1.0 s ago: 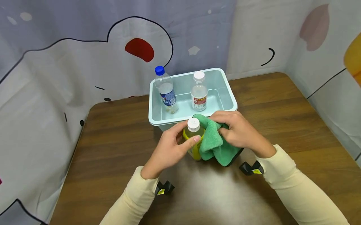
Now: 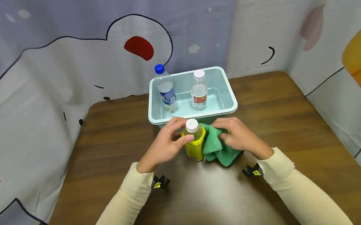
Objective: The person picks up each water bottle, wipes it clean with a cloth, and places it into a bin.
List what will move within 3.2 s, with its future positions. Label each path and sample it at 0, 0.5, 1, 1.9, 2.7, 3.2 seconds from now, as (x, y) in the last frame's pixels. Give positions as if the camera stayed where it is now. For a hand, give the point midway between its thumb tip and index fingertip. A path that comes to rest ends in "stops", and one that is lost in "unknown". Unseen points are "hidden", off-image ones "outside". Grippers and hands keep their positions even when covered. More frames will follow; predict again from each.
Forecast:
yellow-labeled bottle with white cap: (194, 142) (191, 139) (192, 141) (184, 126) (180, 108) (177, 89)
green cloth with black trim: (219, 146) (211, 144) (218, 165) (228, 151) (232, 152) (233, 152)
left hand: (192, 130) (193, 132) (192, 133) (180, 121) (179, 102) (175, 81)
right hand: (213, 132) (209, 131) (213, 148) (230, 134) (235, 136) (237, 136)

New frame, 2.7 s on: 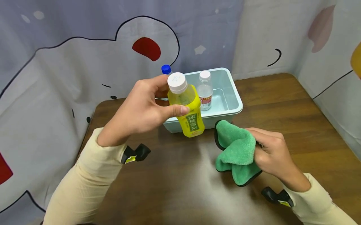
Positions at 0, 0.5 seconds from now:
yellow-labeled bottle with white cap: (186, 108) (184, 88)
left hand: (185, 101) (182, 81)

